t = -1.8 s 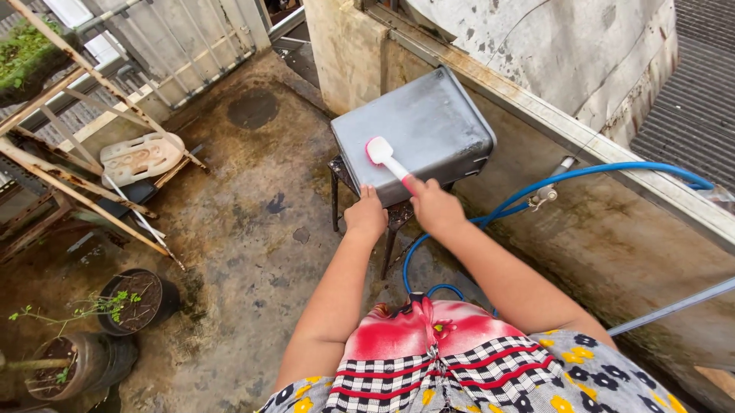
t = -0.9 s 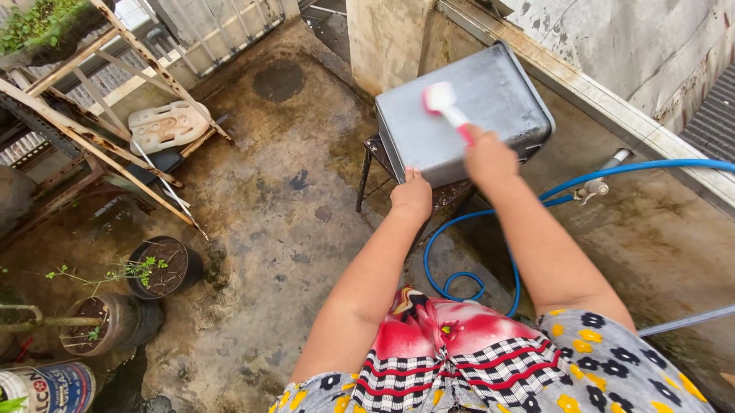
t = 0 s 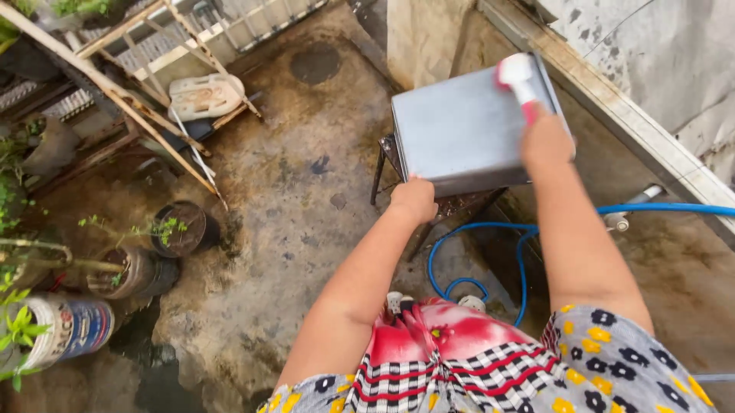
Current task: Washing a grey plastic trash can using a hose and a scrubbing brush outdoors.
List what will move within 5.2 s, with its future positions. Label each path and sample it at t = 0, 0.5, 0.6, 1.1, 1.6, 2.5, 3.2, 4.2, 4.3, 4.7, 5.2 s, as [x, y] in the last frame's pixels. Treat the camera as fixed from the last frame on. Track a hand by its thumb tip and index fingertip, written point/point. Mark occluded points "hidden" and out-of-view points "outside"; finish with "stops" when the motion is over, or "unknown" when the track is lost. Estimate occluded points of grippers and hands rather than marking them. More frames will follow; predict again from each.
pink and white scrubbing brush: [523, 89] [408, 115] [414, 107] [495, 81] [498, 89] [533, 104] [502, 129] [531, 122] [490, 132] [501, 141] [450, 163]
right hand: [532, 123]/[534, 106] [430, 145]/[422, 126] [437, 139]/[430, 122] [503, 114]/[506, 98] [516, 121]/[516, 106] [533, 145]/[540, 121] [508, 170]/[517, 147] [526, 165]/[541, 141] [491, 177]/[500, 154] [512, 187]/[520, 163] [466, 210]/[467, 183]

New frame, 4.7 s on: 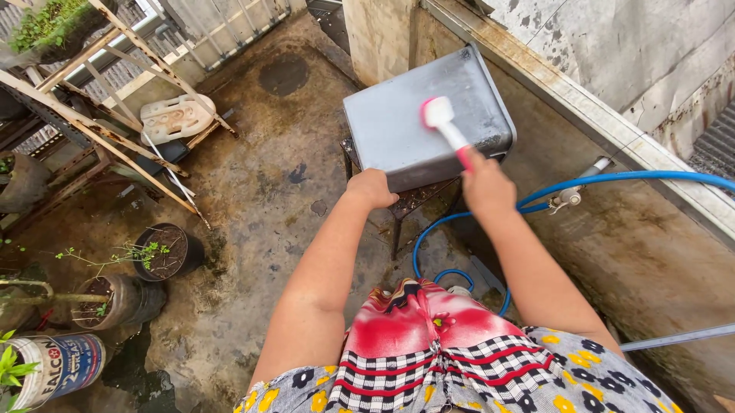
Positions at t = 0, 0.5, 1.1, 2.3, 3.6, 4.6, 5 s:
pink and white scrubbing brush: [449, 131] [404, 158] [486, 136] [375, 171] [482, 90] [461, 110] [442, 138]
left hand: [396, 200]/[378, 190] [397, 199]/[378, 191] [396, 199]/[378, 189] [385, 206]/[377, 195] [387, 203]/[371, 198] [383, 198]/[358, 177] [379, 198]/[364, 178]
right hand: [465, 174]/[470, 150] [424, 202]/[422, 175] [486, 183]/[499, 155] [400, 214]/[397, 189] [487, 134]/[495, 109] [479, 152]/[481, 124] [468, 177]/[469, 149]

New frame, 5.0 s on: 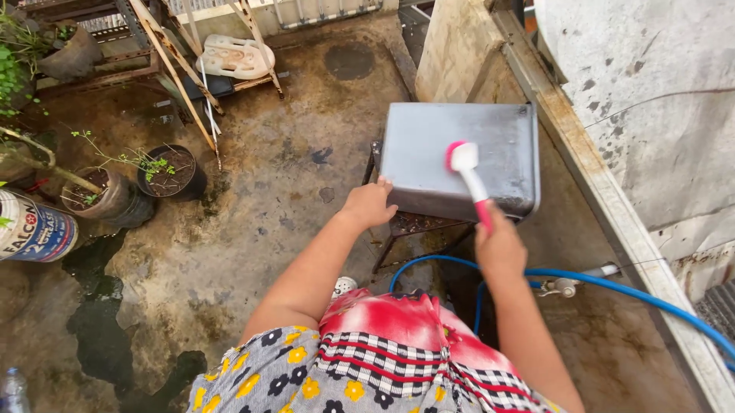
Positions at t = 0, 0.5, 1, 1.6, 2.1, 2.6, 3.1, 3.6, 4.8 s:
grey plastic trash can: [459, 158] [453, 159] [444, 150] [449, 139] [451, 142] [443, 145] [457, 152] [455, 155] [459, 147]
pink and white scrubbing brush: [472, 180] [437, 135] [499, 134] [405, 140] [443, 115] [509, 119] [391, 128] [521, 122] [403, 133]
left hand: [392, 210]/[385, 186] [373, 205]/[385, 189] [374, 201]/[387, 184] [381, 206]/[376, 195] [384, 201]/[374, 195] [390, 199]/[377, 195] [390, 201]/[379, 199] [395, 203]/[384, 187] [392, 209]/[380, 194]
right hand: [480, 225]/[492, 200] [439, 175]/[449, 153] [488, 170]/[503, 153] [407, 184]/[418, 163] [432, 156]/[447, 140] [502, 155]/[516, 139] [405, 170]/[406, 150] [514, 158]/[527, 140] [409, 179]/[418, 157]

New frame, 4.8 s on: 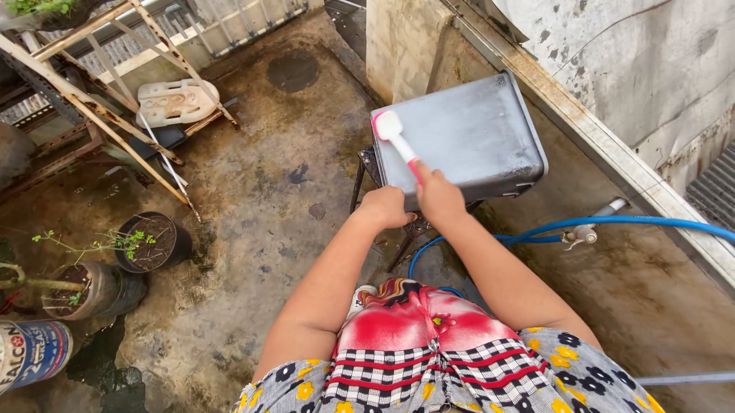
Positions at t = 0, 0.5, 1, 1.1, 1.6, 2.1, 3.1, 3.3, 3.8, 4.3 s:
pink and white scrubbing brush: [400, 142] [511, 125] [437, 155] [483, 144] [427, 188] [525, 156] [410, 126] [415, 130] [458, 133] [505, 137]
left hand: [413, 221]/[394, 208] [405, 218]/[389, 209] [410, 213]/[395, 204] [410, 213]/[394, 204] [416, 205]/[399, 201] [419, 203]/[397, 200] [420, 210]/[403, 206] stops
right hand: [419, 186]/[421, 161] [509, 167]/[526, 144] [448, 201]/[455, 180] [484, 189]/[497, 169] [448, 232]/[454, 205] [527, 204]/[541, 180] [430, 161]/[428, 145] [437, 167]/[435, 147] [467, 177]/[473, 157] [503, 183]/[517, 162]

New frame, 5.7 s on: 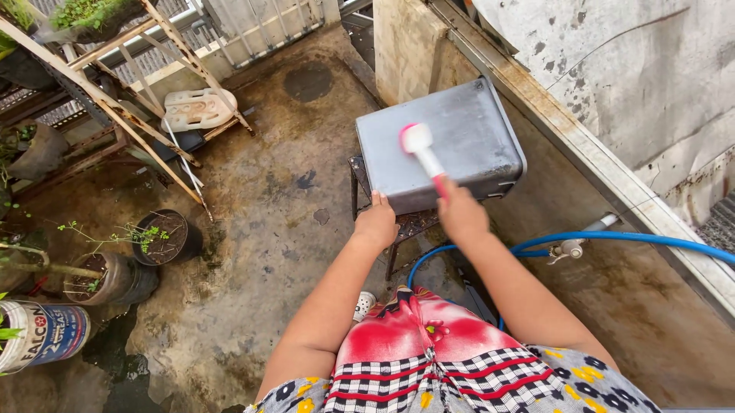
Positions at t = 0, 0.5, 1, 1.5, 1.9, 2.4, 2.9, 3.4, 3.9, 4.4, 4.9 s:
grey plastic trash can: [441, 146] [445, 147] [439, 148] [435, 144] [428, 146] [439, 143] [438, 149] [445, 141] [442, 146] [442, 151] [456, 172]
pink and white scrubbing brush: [426, 157] [449, 144] [485, 124] [375, 142] [481, 105] [362, 137] [498, 100] [383, 152] [496, 92] [522, 96] [566, 144]
left hand: [396, 228]/[380, 193] [397, 234]/[382, 195] [396, 221]/[382, 199] [390, 217]/[382, 211] [392, 217]/[379, 212] [391, 221]/[381, 211] [397, 217]/[384, 194] [402, 216]/[387, 210] [404, 217]/[388, 211] [400, 238]/[389, 209] [360, 189]/[351, 181]
right hand: [440, 200]/[446, 183] [467, 185]/[473, 164] [480, 168]/[494, 144] [391, 184]/[393, 160] [480, 146]/[492, 123] [381, 177]/[378, 154] [498, 138]/[508, 118] [407, 190]/[405, 168] [501, 131]/[514, 109] [509, 138]/[526, 130] [535, 177]/[544, 179]

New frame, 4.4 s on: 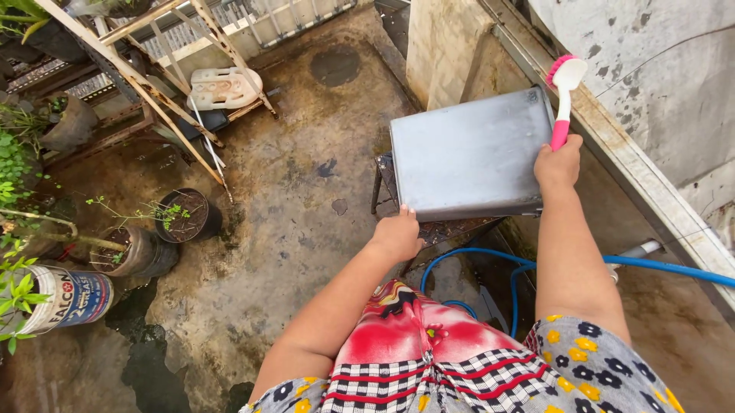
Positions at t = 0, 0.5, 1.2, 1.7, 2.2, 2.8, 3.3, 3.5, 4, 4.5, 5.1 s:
grey plastic trash can: [471, 154] [483, 177] [484, 143] [469, 153] [470, 150] [468, 150] [462, 149] [465, 149] stops
pink and white scrubbing brush: [564, 101] [608, 159] [613, 171] [570, 177] [638, 123] [416, 138] [435, 139] [394, 152] [512, 132] [463, 146] [399, 175]
left hand: [419, 241]/[408, 209] [382, 187]/[371, 177] [384, 154]/[386, 142] [387, 172]/[384, 172] [387, 178]/[382, 169] [388, 180]/[376, 163] [386, 180]/[377, 164] [385, 180]/[378, 165] stops
right hand: [544, 144]/[563, 138] [568, 191]/[577, 193] [571, 193]/[569, 190] [542, 202]/[541, 200] [596, 174]/[641, 154] [426, 187]/[433, 160] [435, 192]/[450, 166] [403, 203]/[409, 172] [498, 184]/[518, 160] [472, 199]/[483, 176] [419, 227]/[426, 194]

